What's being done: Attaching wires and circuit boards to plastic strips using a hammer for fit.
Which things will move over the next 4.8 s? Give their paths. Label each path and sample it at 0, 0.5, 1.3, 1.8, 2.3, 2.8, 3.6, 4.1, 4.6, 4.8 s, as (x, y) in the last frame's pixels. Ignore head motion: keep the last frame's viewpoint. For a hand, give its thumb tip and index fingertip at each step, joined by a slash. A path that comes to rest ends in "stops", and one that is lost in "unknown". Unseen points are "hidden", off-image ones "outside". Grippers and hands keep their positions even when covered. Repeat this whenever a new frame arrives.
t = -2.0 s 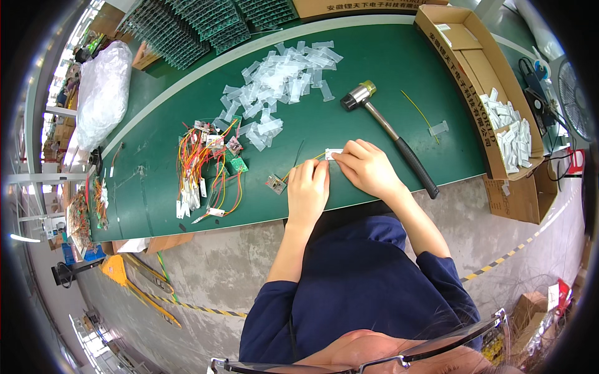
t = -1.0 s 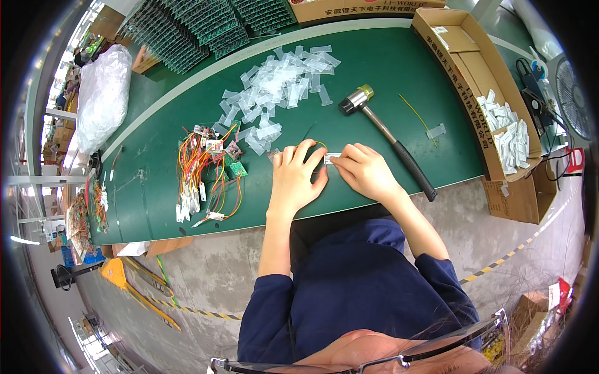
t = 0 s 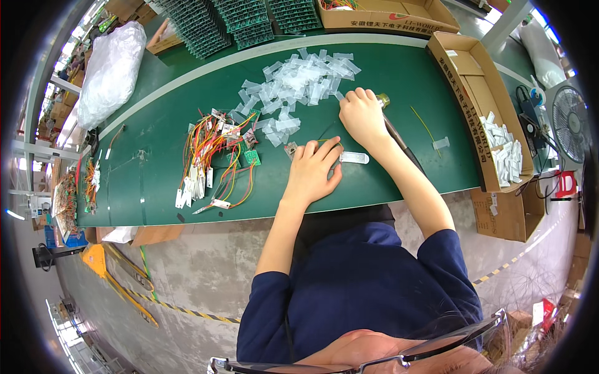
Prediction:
mallet hammer with black grip: (398, 139) (398, 139) (398, 139) (398, 139) (398, 139) (398, 139) (400, 163) (388, 176) (403, 133) (398, 132)
translucent plastic cover: (341, 97) (354, 118) (375, 156) (356, 158) stops
right hand: (346, 110)/(349, 110) (366, 138)/(366, 131) (377, 164)/(375, 150) (356, 164)/(349, 156) (354, 164)/(347, 158) (356, 164)/(349, 156) (421, 202)/(421, 178) (410, 222)/(408, 194) (412, 164)/(417, 144) (406, 156)/(412, 140)

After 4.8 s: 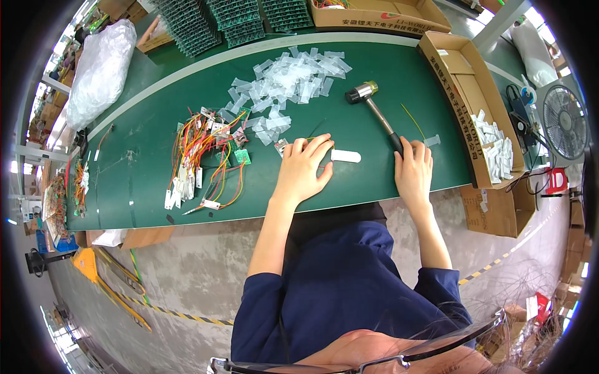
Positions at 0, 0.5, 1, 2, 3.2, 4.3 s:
small circuit board with wires: (303, 140) (320, 135) outside hidden hidden hidden
white plastic strip: (346, 156) (346, 117) hidden hidden hidden hidden
translucent plastic cover: (348, 156) (347, 118) hidden hidden hidden hidden
small circuit board with wires: (241, 180) (241, 180) (241, 180) (241, 180) (265, 160) (255, 160)
white plastic strip: hidden hidden hidden (448, 75) (338, 162) (330, 169)
left hand: (328, 166)/(330, 144) (309, 168)/(311, 161) (323, 175)/(328, 167) (320, 159)/(323, 154) (244, 132)/(236, 127) (297, 156)/(296, 142)
right hand: (397, 154)/(403, 137) (354, 119)/(346, 108) outside (447, 78)/(443, 64) (346, 163)/(337, 153) (341, 168)/(335, 155)

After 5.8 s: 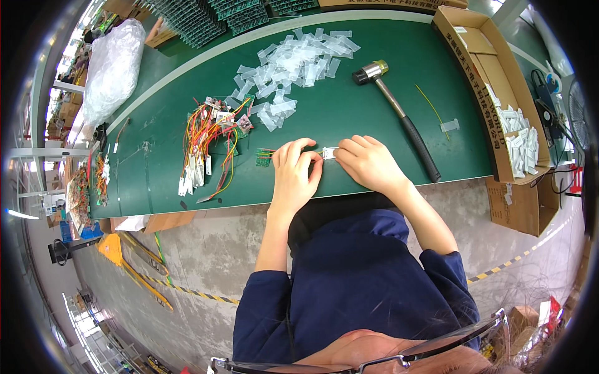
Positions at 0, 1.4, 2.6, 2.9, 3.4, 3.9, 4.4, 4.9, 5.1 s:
small circuit board with wires: (285, 153) (297, 140) (301, 132) stops
translucent plastic cover: hidden hidden (314, 77) (363, 125) (362, 137) (370, 134) (341, 151) stops
left hand: (319, 162)/(317, 159) (322, 165)/(324, 146) stops
right hand: (342, 160)/(343, 158) (340, 162)/(339, 157) (317, 79)/(311, 70) (360, 132)/(359, 119) (370, 146)/(365, 140) (375, 149)/(370, 137) (349, 159)/(339, 150) stops

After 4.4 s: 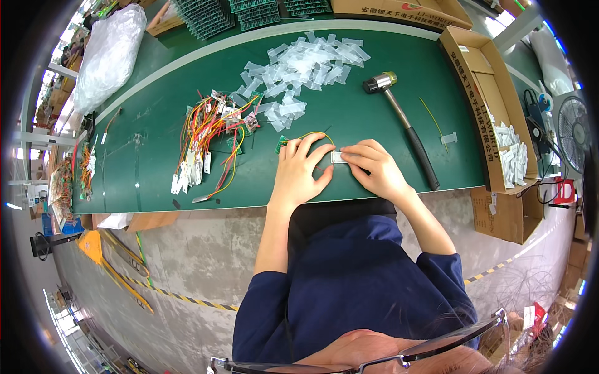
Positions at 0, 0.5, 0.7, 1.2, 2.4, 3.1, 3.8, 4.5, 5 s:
mallet hammer with black grip: (406, 123) (406, 123) (406, 123) (406, 123) (411, 134) (385, 177) (392, 124) (397, 127) (397, 127)
small circuit board with wires: (308, 134) (308, 134) (307, 134) (308, 134) (308, 133) (308, 134) (305, 136) outside hidden
white plastic strip: (343, 157) (342, 158) (341, 158) (344, 157) (347, 157) (347, 156) (346, 158) outside hidden
translucent plastic cover: (345, 157) (344, 158) (343, 158) (346, 157) (349, 157) (349, 156) (348, 158) outside hidden
left hand: (329, 168)/(330, 149) (328, 169)/(331, 149) (328, 169)/(330, 148) (329, 168)/(331, 148) (331, 167)/(332, 148) (329, 167)/(330, 150) (328, 169)/(329, 150) (302, 165)/(300, 155) (300, 162)/(301, 156)
right hand: (352, 165)/(345, 156) (352, 169)/(344, 158) (351, 169)/(344, 159) (352, 166)/(345, 157) (425, 174)/(427, 151) (412, 223)/(406, 196) (386, 152)/(388, 132) outside (437, 30)/(434, 31)

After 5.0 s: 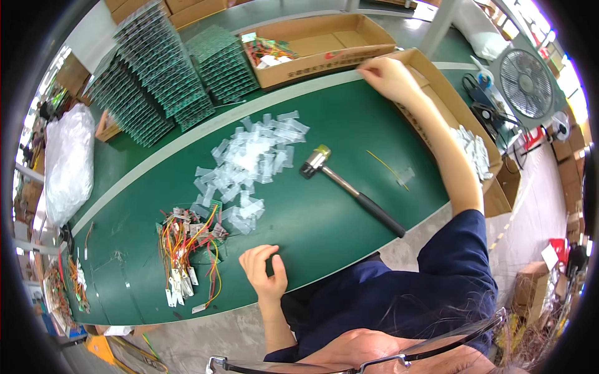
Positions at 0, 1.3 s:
left hand: (275, 254)/(274, 248) (205, 304)/(196, 297)
right hand: (364, 71)/(362, 72) (319, 246)/(307, 242)

